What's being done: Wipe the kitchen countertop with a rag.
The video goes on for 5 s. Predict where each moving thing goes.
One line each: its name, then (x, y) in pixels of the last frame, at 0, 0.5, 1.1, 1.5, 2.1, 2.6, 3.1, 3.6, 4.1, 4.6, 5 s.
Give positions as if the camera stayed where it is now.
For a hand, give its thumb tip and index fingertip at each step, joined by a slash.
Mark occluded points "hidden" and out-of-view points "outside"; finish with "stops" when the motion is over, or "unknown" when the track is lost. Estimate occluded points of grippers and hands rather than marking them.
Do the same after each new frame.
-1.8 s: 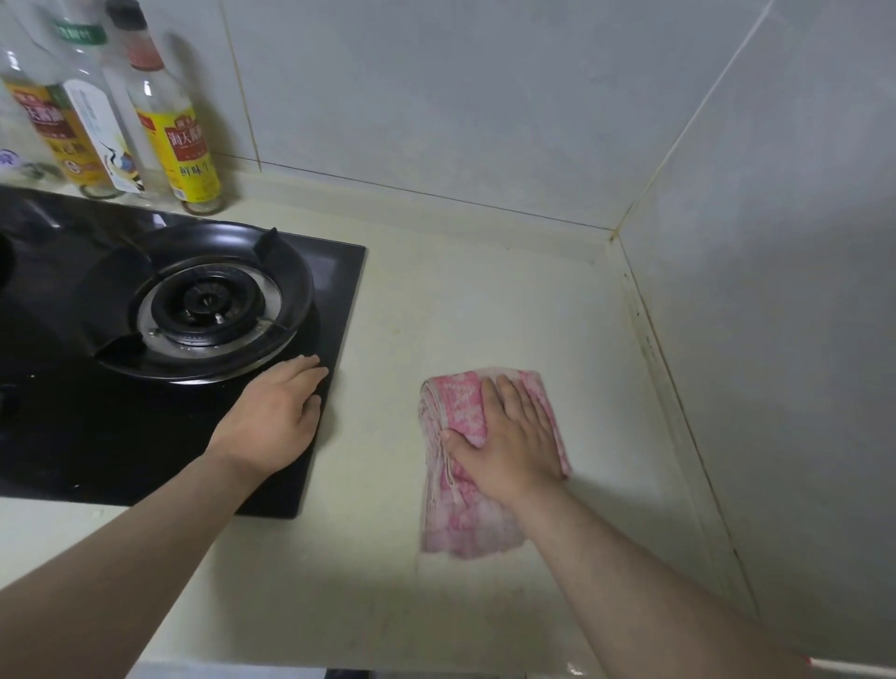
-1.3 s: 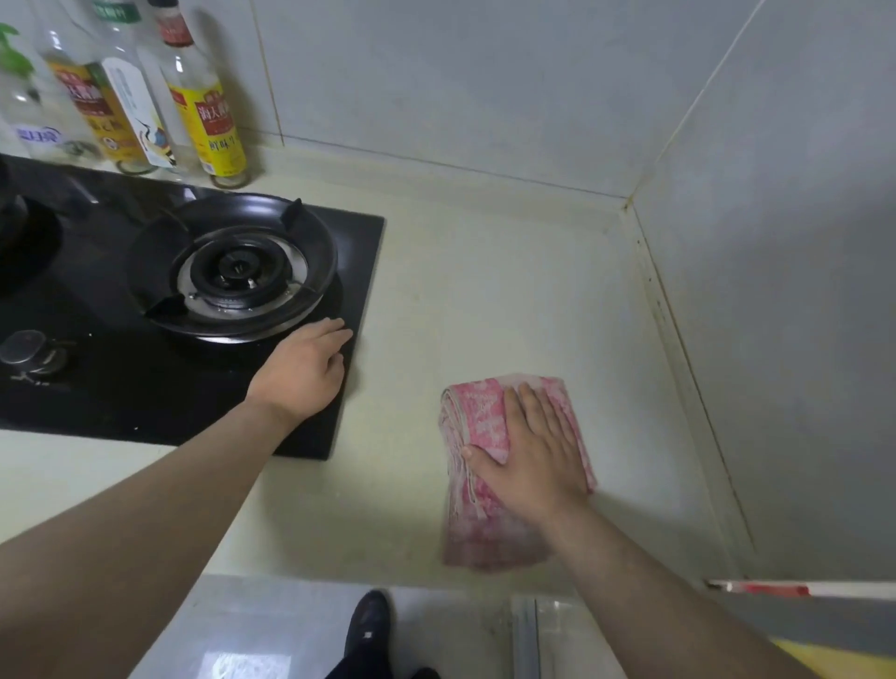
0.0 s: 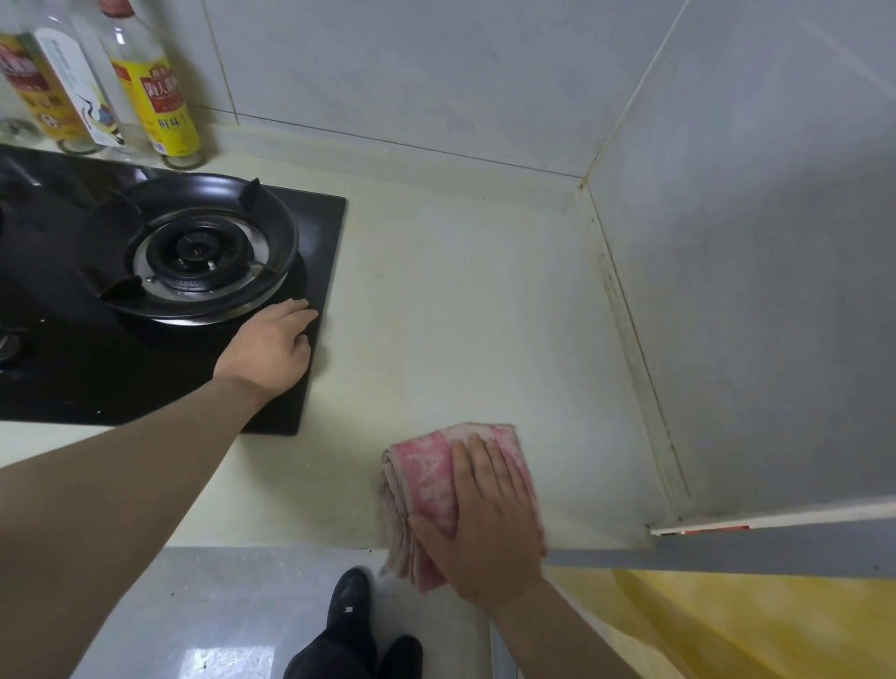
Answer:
pink and white rag: (459, 504) (579, 497) (471, 464) (481, 402) (467, 390) (452, 380) (442, 434) (430, 342) (438, 348) (433, 416) (423, 517)
right hand: (415, 505)/(460, 441) (551, 489)/(594, 437) (429, 434)/(473, 375) (446, 374)/(468, 322) (420, 365)/(449, 320) (394, 365)/(414, 320) (384, 438)/(396, 373) (383, 343)/(381, 294) (382, 331)/(427, 293) (370, 400)/(421, 351) (361, 523)/(416, 468)

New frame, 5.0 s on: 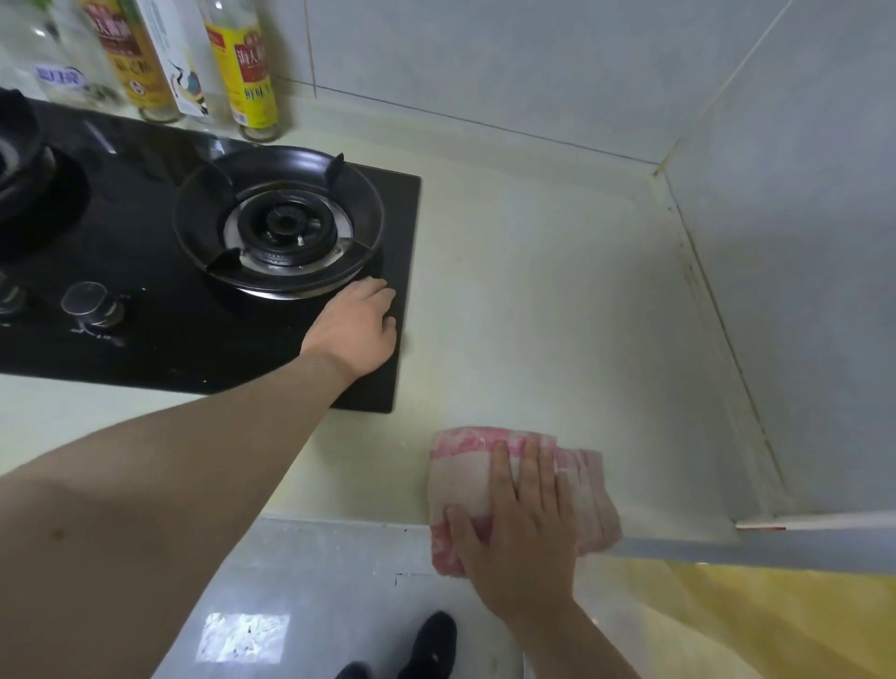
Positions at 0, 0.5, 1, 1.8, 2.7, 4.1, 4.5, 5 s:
pink and white rag: (518, 501) (515, 483) (511, 422) (502, 437) (478, 457) (488, 438) (483, 395) (479, 312)
left hand: (389, 314)/(388, 283) (386, 314)/(387, 283) (386, 314)/(387, 283) (387, 314)/(387, 284) (383, 311)/(388, 283) (376, 308)/(387, 277) stops
right hand: (459, 504)/(504, 453) (448, 457)/(499, 415) (450, 387)/(497, 343) (435, 438)/(440, 387) (406, 454)/(411, 402) (438, 429)/(425, 384) (432, 381)/(426, 339) (433, 298)/(430, 263)

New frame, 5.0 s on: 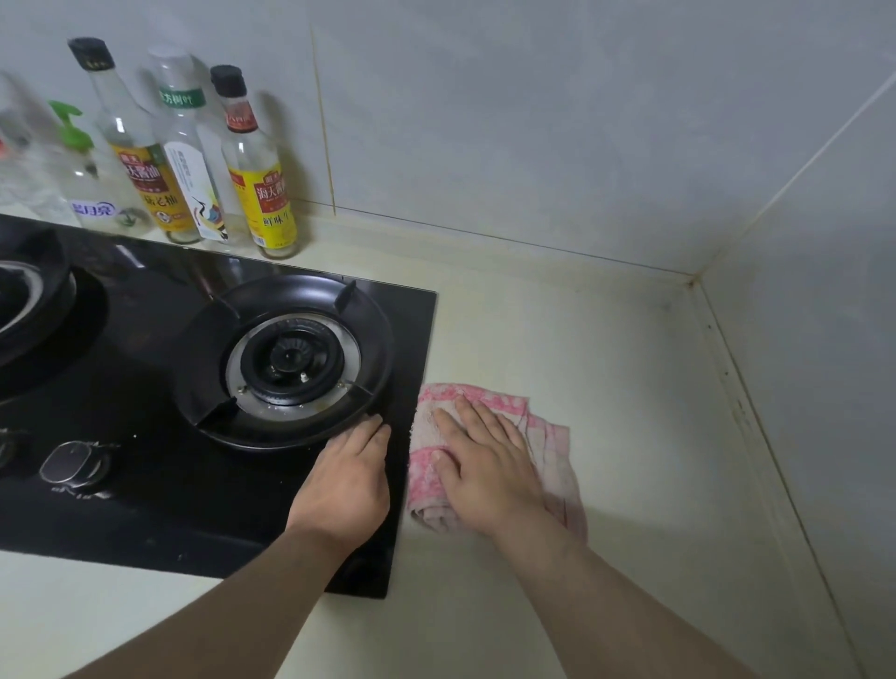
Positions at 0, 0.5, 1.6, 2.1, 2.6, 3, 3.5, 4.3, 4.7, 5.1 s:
pink and white rag: (493, 462) (491, 431) (488, 410) (492, 434) (487, 385) (490, 429) (482, 394) (482, 355) (484, 351) (493, 348)
left hand: (376, 456)/(386, 414) (398, 450)/(388, 402) (396, 448)/(389, 401) (397, 449)/(388, 405) (397, 447)/(388, 400) (396, 450)/(388, 405) (391, 461)/(384, 431) (393, 469)/(385, 439) (438, 375)/(453, 352) (448, 304)/(452, 288)
right hand: (440, 446)/(440, 400) (441, 424)/(455, 374) (438, 408)/(446, 364) (441, 431)/(446, 382) (438, 378)/(447, 338) (437, 426)/(441, 378) (431, 385)/(437, 344) (436, 345)/(443, 310) (440, 345)/(444, 310) (437, 350)/(448, 302)

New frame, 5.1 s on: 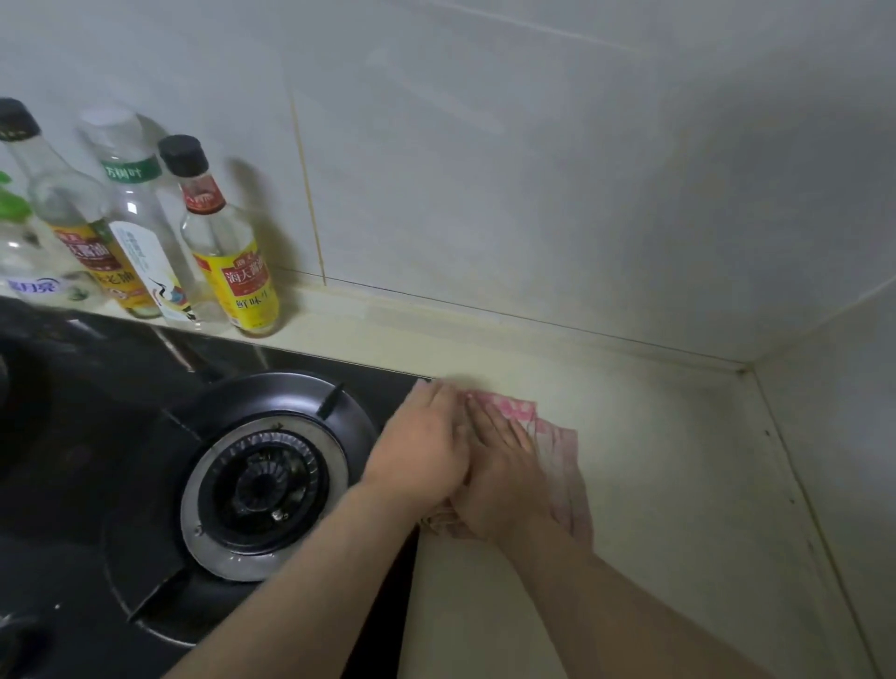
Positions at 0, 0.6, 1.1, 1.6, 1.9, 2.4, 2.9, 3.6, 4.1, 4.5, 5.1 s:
pink and white rag: (510, 465) (509, 414) (509, 397) (629, 425) (631, 427) (503, 400) (469, 384) (364, 349) (380, 358) (400, 358) (375, 357)
left hand: (456, 421)/(461, 393) (402, 440)/(394, 437) (403, 437)/(400, 428) (404, 432)/(404, 419) (400, 433)/(398, 428) (398, 436)/(397, 431) (335, 423)/(342, 385) (223, 381)/(225, 371) (212, 379)/(213, 367) (214, 385)/(224, 369) (210, 388)/(226, 373)
right hand: (442, 466)/(456, 401) (458, 408)/(465, 365) (458, 386)/(467, 345) (584, 406)/(594, 373) (585, 409)/(597, 375) (453, 381)/(452, 346) (411, 365)/(402, 338) (305, 349)/(291, 322) (332, 369)/(320, 332) (345, 362)/(342, 331) (346, 371)/(332, 330)

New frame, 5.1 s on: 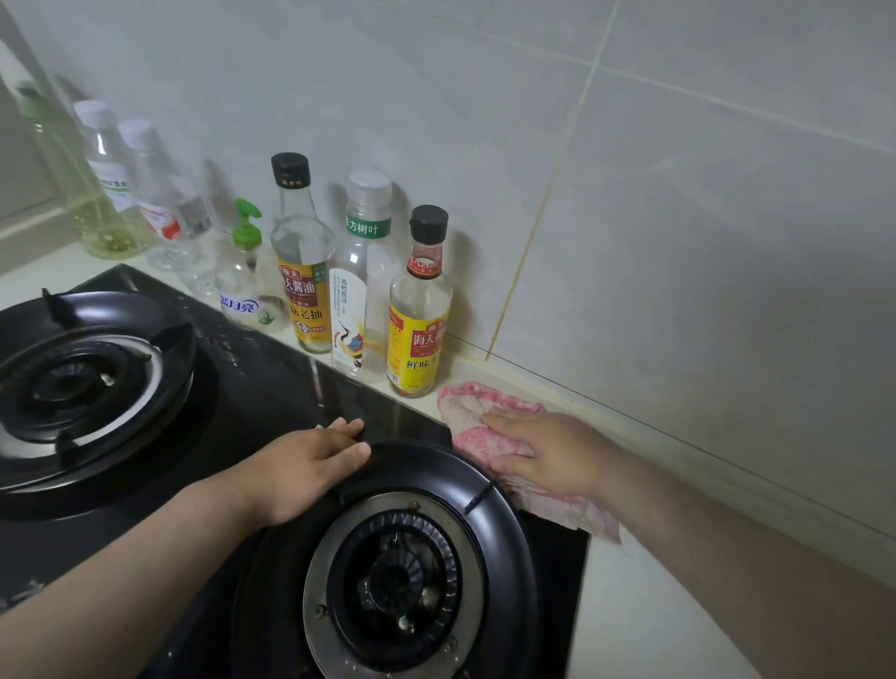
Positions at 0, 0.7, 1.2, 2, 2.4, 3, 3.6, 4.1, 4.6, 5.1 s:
pink and white rag: (524, 452) (554, 476) (591, 501) (624, 536) (622, 593) outside outside outside outside outside
left hand: (366, 446)/(376, 430) (368, 448)/(374, 430) (370, 446)/(372, 427) (373, 448)/(369, 427) (370, 446)/(365, 427) (377, 509)/(375, 447) outside outside outside outside
right hand: (491, 460)/(481, 408) (520, 479)/(517, 432) (542, 492)/(548, 451) (583, 518)/(588, 474) (566, 590)/(573, 529) outside/(556, 658) outside outside outside outside

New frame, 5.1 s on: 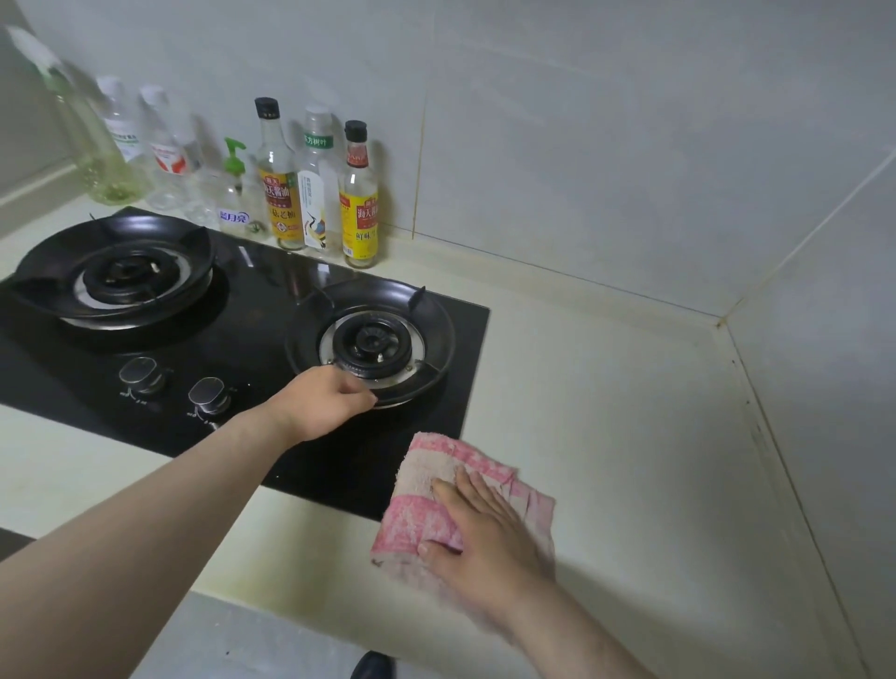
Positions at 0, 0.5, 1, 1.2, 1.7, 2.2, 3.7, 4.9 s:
pink and white rag: (465, 521) (461, 540) (456, 616) (441, 616) (324, 567) (355, 585) (312, 586) (136, 504)
left hand: (374, 393)/(373, 410) (349, 439)/(355, 410) (234, 647)/(186, 591) (245, 642)/(187, 584) (214, 648)/(186, 584) (198, 636)/(166, 571) (119, 597)/(96, 564) (40, 570)/(7, 524)
right hand: (422, 535)/(437, 467) (418, 555)/(432, 485) (405, 673)/(427, 543) outside/(407, 539) (232, 640)/(287, 506) (280, 658)/(319, 526) (258, 620)/(276, 517) (56, 534)/(83, 459)

